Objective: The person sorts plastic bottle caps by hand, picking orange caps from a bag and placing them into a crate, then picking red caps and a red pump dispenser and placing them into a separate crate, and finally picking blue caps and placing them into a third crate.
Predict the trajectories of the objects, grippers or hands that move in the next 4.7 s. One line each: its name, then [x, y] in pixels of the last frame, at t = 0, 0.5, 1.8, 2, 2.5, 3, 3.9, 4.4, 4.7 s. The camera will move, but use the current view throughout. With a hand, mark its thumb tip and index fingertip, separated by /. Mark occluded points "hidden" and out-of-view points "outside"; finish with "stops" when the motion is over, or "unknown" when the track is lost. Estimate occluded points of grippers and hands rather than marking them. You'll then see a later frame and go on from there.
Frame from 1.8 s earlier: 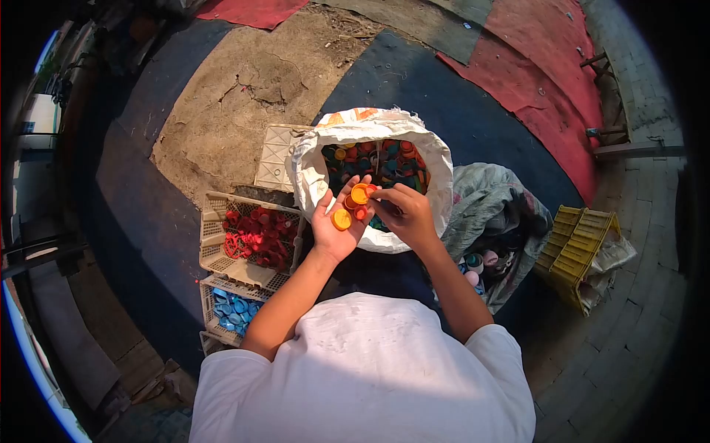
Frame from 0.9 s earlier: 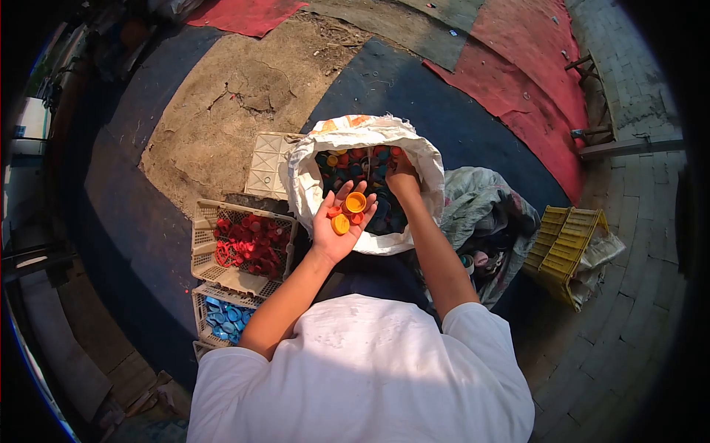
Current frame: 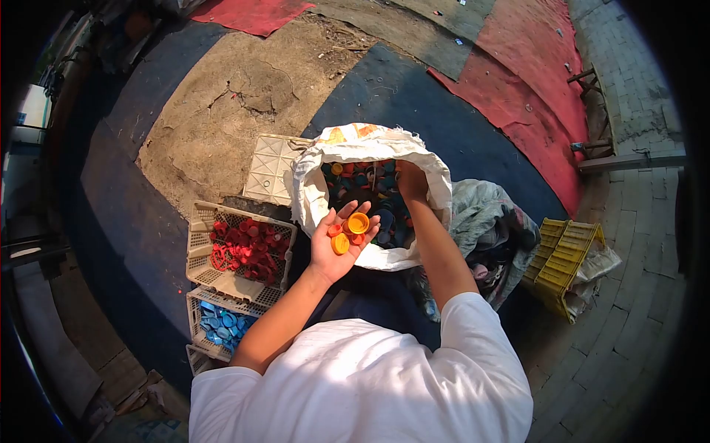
handful of orange bottle caps: [348, 233] [348, 231] [347, 231] [347, 234] [350, 223] [354, 224] [357, 223] stops
orange bottle cap: hidden [392, 194] [351, 222] [352, 224] hidden hidden hidden hidden hidden
left hand: [333, 209]/[354, 204] [334, 211]/[354, 204] [343, 212]/[362, 209] [342, 214]/[359, 212] [342, 204]/[357, 199] [347, 203]/[364, 201] [351, 204]/[368, 199] [353, 203]/[370, 198] [356, 201]/[373, 196]
right hand: [400, 170]/[398, 165] [390, 203]/[398, 197] [352, 242]/[352, 229] [351, 249]/[353, 236] [400, 206]/[402, 194] [412, 195]/[416, 187] [417, 191]/[417, 188] [409, 192]/[415, 189] [413, 204]/[409, 194]

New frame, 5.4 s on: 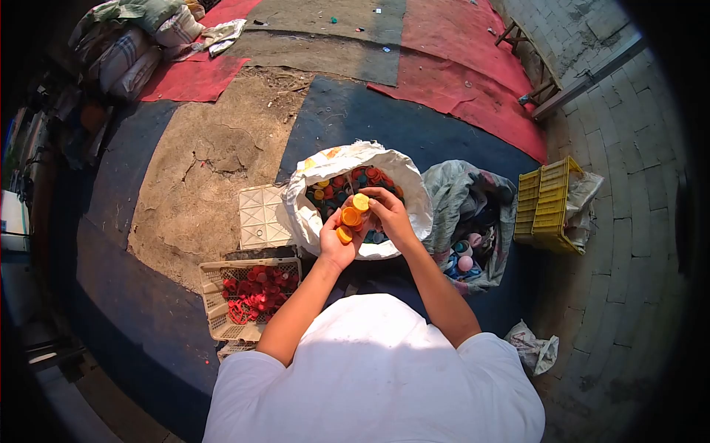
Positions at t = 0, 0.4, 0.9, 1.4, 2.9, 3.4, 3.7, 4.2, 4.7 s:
handful of orange bottle caps: [349, 221] [351, 225] [365, 212] [359, 212] [321, 439] outside outside hidden hidden
left hand: [338, 210]/[351, 201] [340, 209]/[351, 198] [341, 199]/[358, 185] [330, 205]/[343, 183] outside outside outside outside/[303, 441] outside
right hand: [371, 201]/[362, 193] [363, 201]/[360, 197] [384, 188]/[377, 175] [373, 199]/[371, 175] [312, 436]/[300, 430] outside outside/[291, 442] [298, 442]/[299, 436] [309, 441]/[309, 439]

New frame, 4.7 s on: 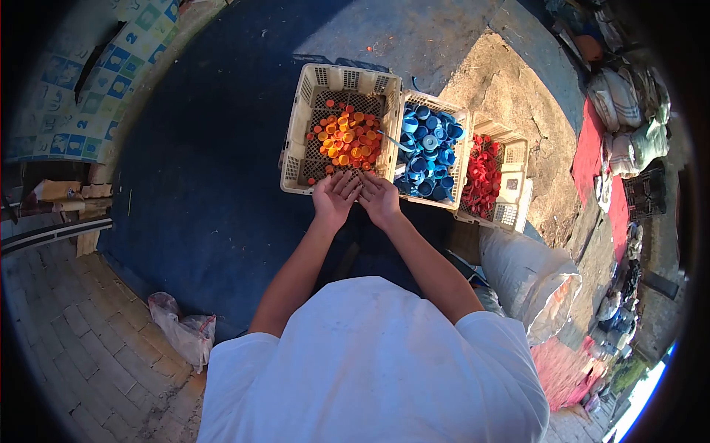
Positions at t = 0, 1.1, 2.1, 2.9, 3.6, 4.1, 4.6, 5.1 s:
left hand: [328, 176]/[342, 173] [500, 273]/[502, 278] [571, 301]/[568, 305] [561, 307]/[559, 309] [565, 304]/[558, 301] [567, 305]/[561, 306] [565, 305]/[558, 307] [559, 313]/[566, 310]
right hand: [376, 177]/[364, 172] [499, 316]/[495, 311] [550, 333]/[553, 332] [539, 302]/[538, 303] [555, 306]/[557, 306] [560, 311]/[561, 309] [559, 312]/[562, 313] [557, 319]/[556, 319]

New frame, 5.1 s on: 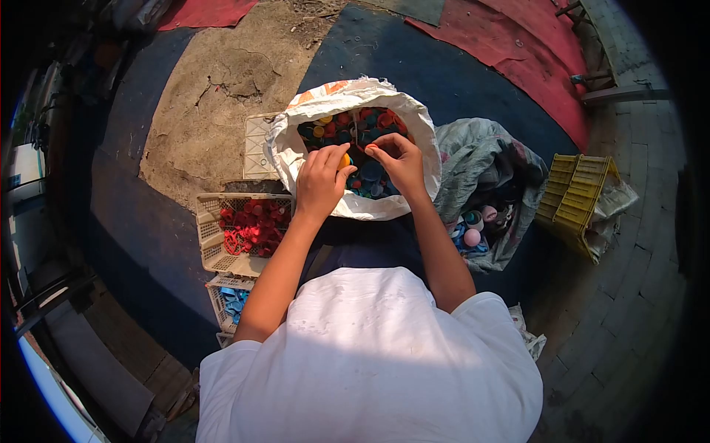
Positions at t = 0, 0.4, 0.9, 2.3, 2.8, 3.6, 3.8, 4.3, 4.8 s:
handful of orange bottle caps: [345, 162] [342, 160] [338, 162] [328, 168] [325, 171] [328, 180] [323, 178] [317, 179] [315, 179]
small red-orange bottle cap: hidden hidden hidden hidden [370, 136] [324, 193] [321, 188] [314, 189] [312, 189]
left hand: [352, 167]/[343, 144] [330, 148]/[345, 143] [314, 149]/[339, 144] [304, 155]/[330, 146] [305, 157]/[329, 150] [300, 164]/[330, 153] [295, 162]/[324, 151] [291, 163]/[320, 151] [288, 165]/[319, 149]
right hand: [370, 148]/[374, 145] [372, 151]/[374, 148] [351, 160]/[352, 150] [379, 137]/[385, 132] [366, 140]/[373, 139] [338, 204]/[338, 188] [377, 142]/[379, 138] [382, 136]/[387, 130] [381, 138]/[384, 133]

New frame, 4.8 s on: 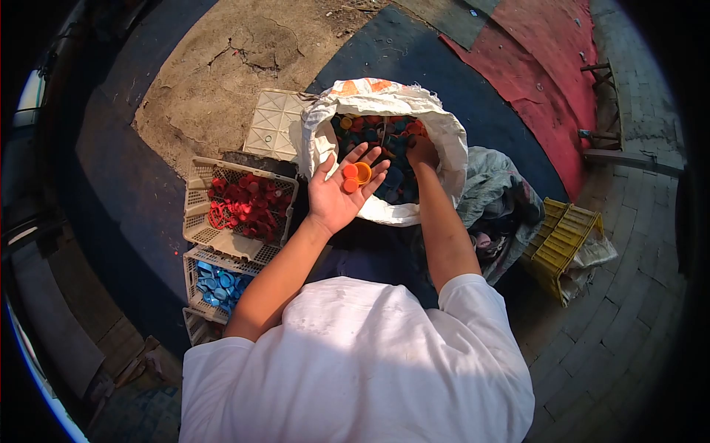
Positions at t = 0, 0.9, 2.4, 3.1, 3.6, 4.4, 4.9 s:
right hand: [407, 147]/[410, 143] [397, 160]/[400, 156] [377, 183]/[382, 182] [381, 184]/[381, 173] [409, 144]/[414, 137] [413, 131]/[418, 131] [406, 154]/[405, 152]

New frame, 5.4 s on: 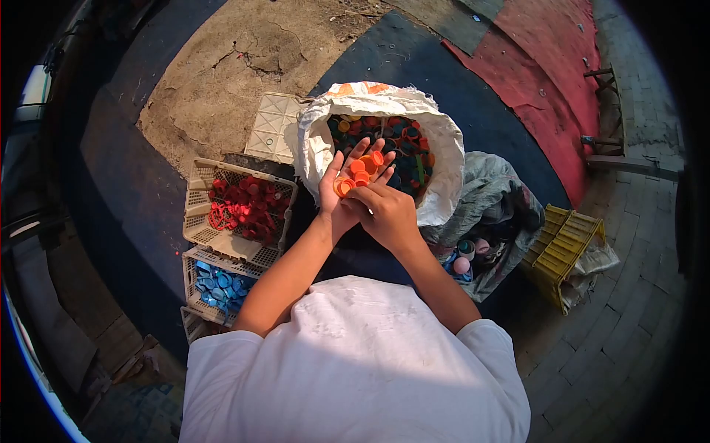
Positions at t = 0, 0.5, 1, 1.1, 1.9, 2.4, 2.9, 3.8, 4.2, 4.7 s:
handful of orange bottle caps: [359, 173] [354, 180] [321, 187] [307, 193] [213, 385] [232, 385] [237, 366] hidden hidden hidden
left hand: [340, 150]/[369, 139] [333, 157]/[359, 144] [262, 179]/[298, 142] [249, 189]/[280, 151] [204, 399]/[190, 383] [229, 397]/[220, 388] [237, 378]/[231, 369] [233, 376]/[233, 367] [221, 365]/[222, 359] [236, 338]/[240, 334]
right hand: [351, 203]/[353, 191] [394, 157]/[378, 134] [359, 167]/[339, 138] [347, 169]/[325, 141] [204, 374]/[191, 363] [219, 377]/[217, 373] [226, 358]/[230, 357] [239, 353]/[243, 346] [249, 347]/[249, 342] [322, 314]/[314, 306]

